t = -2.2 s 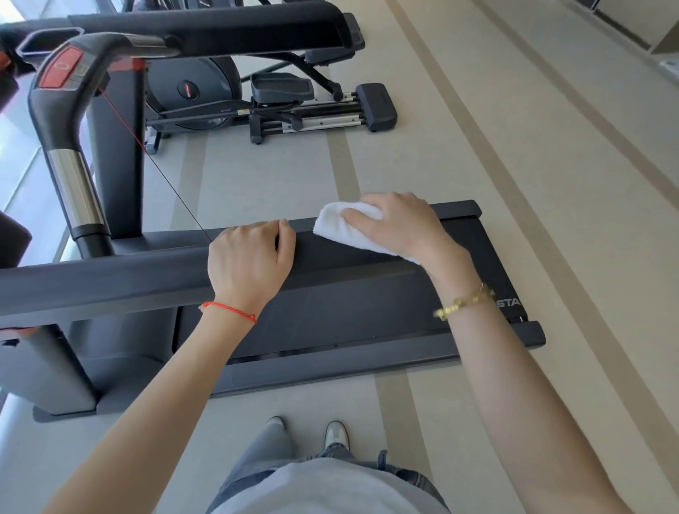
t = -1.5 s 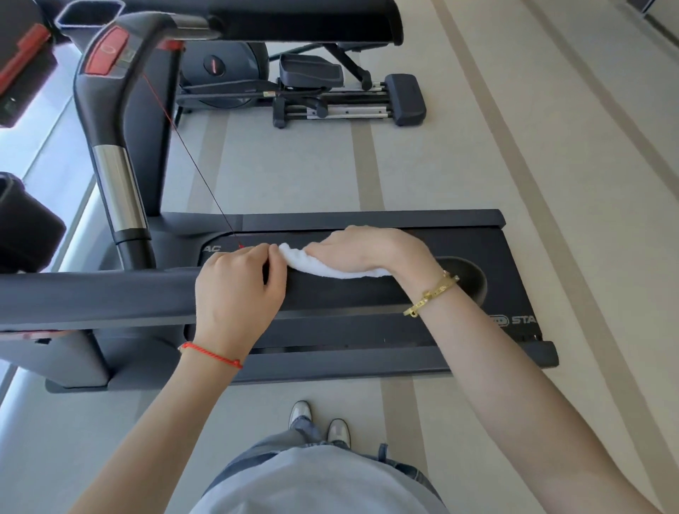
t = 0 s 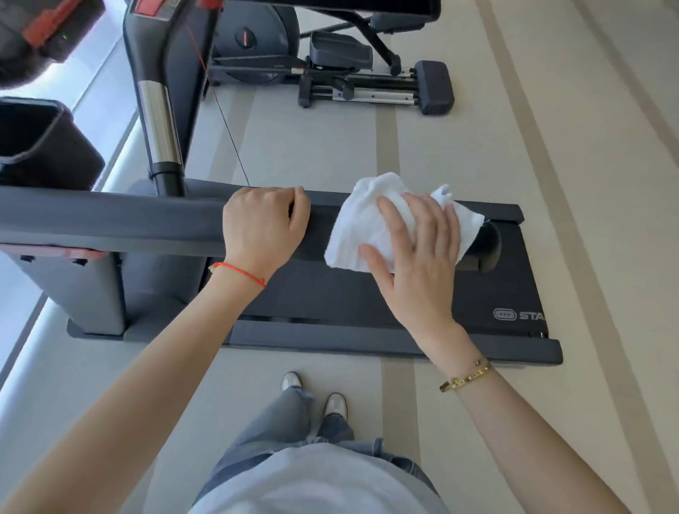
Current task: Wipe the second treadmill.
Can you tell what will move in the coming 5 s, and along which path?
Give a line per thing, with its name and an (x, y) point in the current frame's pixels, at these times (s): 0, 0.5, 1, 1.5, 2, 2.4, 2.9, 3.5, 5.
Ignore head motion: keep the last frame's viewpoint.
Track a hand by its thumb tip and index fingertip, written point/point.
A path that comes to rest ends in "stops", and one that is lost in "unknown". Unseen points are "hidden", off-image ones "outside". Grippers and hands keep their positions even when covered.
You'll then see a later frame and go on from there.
white cleaning cloth: (380, 223) (298, 215) (146, 204) (140, 202) (109, 203) (1, 196) (49, 196) (179, 205) (63, 111)
left hand: (286, 188)/(276, 226) (197, 188)/(211, 194) (59, 184)/(83, 187) outside/(30, 181) outside/(16, 180) outside outside (64, 185)/(87, 180) outside
right hand: (372, 235)/(392, 199) (281, 222)/(307, 185) (133, 201)/(162, 172) (124, 198)/(160, 174) (90, 202)/(129, 174) outside/(17, 166) (21, 195)/(70, 169) (162, 205)/(201, 180) (48, 100)/(80, 90)

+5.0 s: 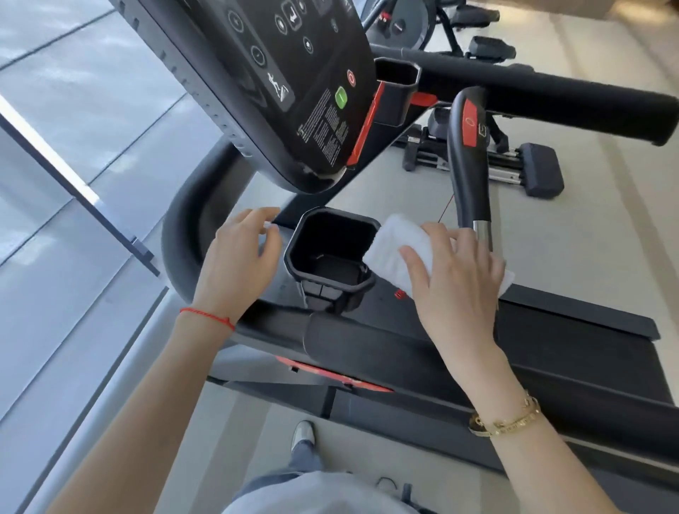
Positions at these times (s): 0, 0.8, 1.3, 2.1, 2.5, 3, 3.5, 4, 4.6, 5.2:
white cleaning cloth: (412, 254) (380, 257) (341, 227) (342, 228) (333, 221) (346, 232) (363, 238) (359, 222) (321, 243) (322, 257)
left hand: (269, 228)/(277, 213) (289, 232)/(306, 216) (291, 235)/(304, 215) (290, 234)/(302, 215) (292, 234)/(302, 214) (293, 233)/(303, 213) (293, 232)/(302, 212) (289, 241)/(298, 216) (273, 247)/(285, 225) (282, 242)/(294, 223)
right hand: (413, 247)/(428, 234) (364, 232)/(386, 226) (346, 221)/(338, 199) (360, 229)/(340, 198) (338, 235)/(328, 194) (351, 239)/(347, 205) (355, 253)/(379, 217) (369, 244)/(376, 200) (322, 260)/(323, 265) (324, 269)/(305, 260)

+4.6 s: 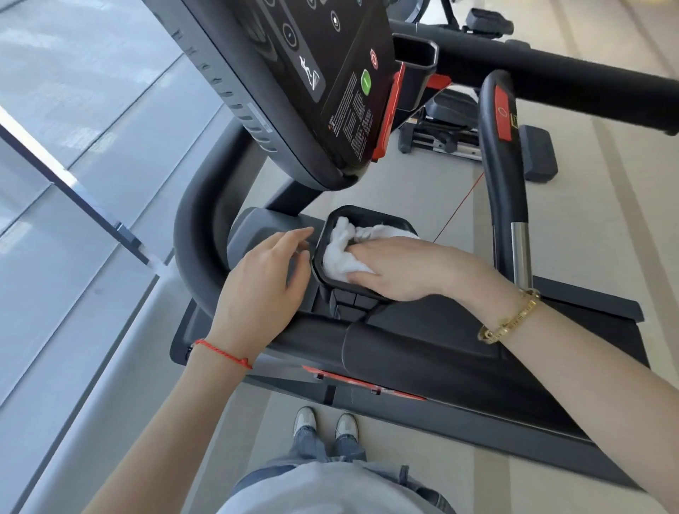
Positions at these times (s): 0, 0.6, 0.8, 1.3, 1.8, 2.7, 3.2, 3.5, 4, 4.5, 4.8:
white cleaning cloth: (350, 246) (353, 262) (351, 257) (353, 268) (355, 265) (396, 234) (389, 241) (387, 236) (361, 212) (394, 216) (377, 247)
left hand: (302, 253)/(312, 228) (311, 248)/(323, 225) (317, 245)/(325, 220) (320, 246)/(327, 214) stops
right hand: (352, 265)/(350, 269) (356, 276)/(335, 265) (362, 270)/(347, 289) (371, 279)/(370, 281) (368, 276)/(349, 273) (406, 266)/(412, 211) (389, 265)/(399, 214) (394, 243)/(390, 201) (357, 208)/(356, 194) (389, 217)/(401, 196) (381, 270)/(376, 228)

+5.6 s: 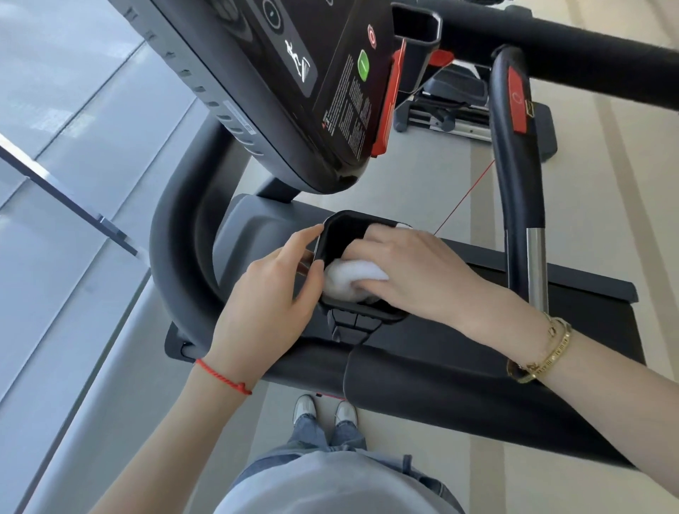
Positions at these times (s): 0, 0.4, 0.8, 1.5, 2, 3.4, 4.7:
white cleaning cloth: (352, 278) (352, 282) (359, 252) (344, 279) (343, 280) (359, 273) (368, 217)
right hand: (358, 273)/(350, 263) (355, 285)/(365, 292) (370, 246)/(348, 228) (362, 285)/(365, 294) (359, 285)/(364, 284) (367, 281)/(347, 249) (393, 225)/(388, 188)

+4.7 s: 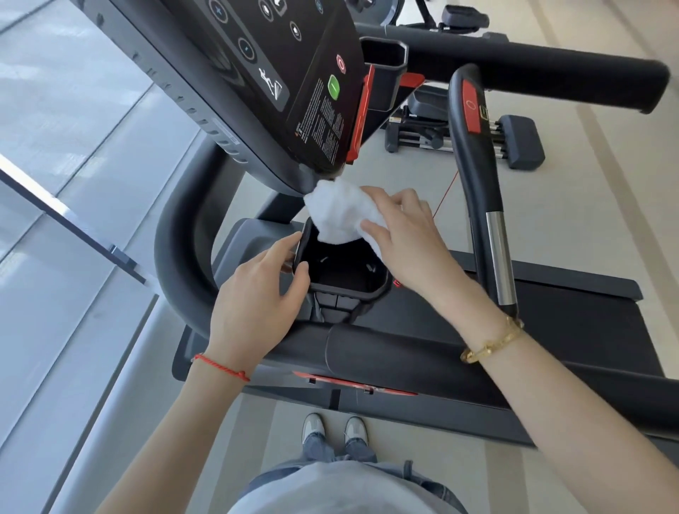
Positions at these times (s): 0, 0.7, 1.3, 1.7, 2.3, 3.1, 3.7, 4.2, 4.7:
white cleaning cloth: (344, 212) (303, 282) (311, 302) (342, 319) (395, 341) (669, 391) outside outside outside
left hand: (304, 263)/(302, 230) (256, 282)/(266, 271) (245, 286)/(258, 283) (232, 295)/(250, 298) (323, 317)/(342, 312) (580, 366)/(580, 366) outside outside outside
right hand: (365, 217)/(359, 186) (322, 296)/(296, 259) (311, 330)/(302, 299) (347, 337)/(347, 318) (396, 343)/(417, 329) outside outside outside outside

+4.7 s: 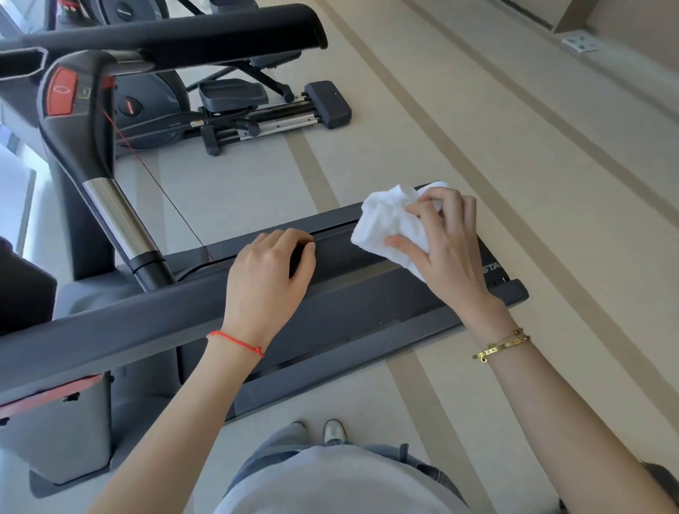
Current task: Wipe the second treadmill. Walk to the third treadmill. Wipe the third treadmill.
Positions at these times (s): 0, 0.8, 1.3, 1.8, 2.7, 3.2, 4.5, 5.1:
white cleaning cloth: (393, 223) (431, 413) outside outside hidden hidden hidden hidden
left hand: (304, 245)/(308, 245) (351, 334)/(368, 325) (450, 439)/(470, 440) outside unknown
right hand: (390, 225)/(413, 214) (439, 415)/(456, 423) outside outside unknown

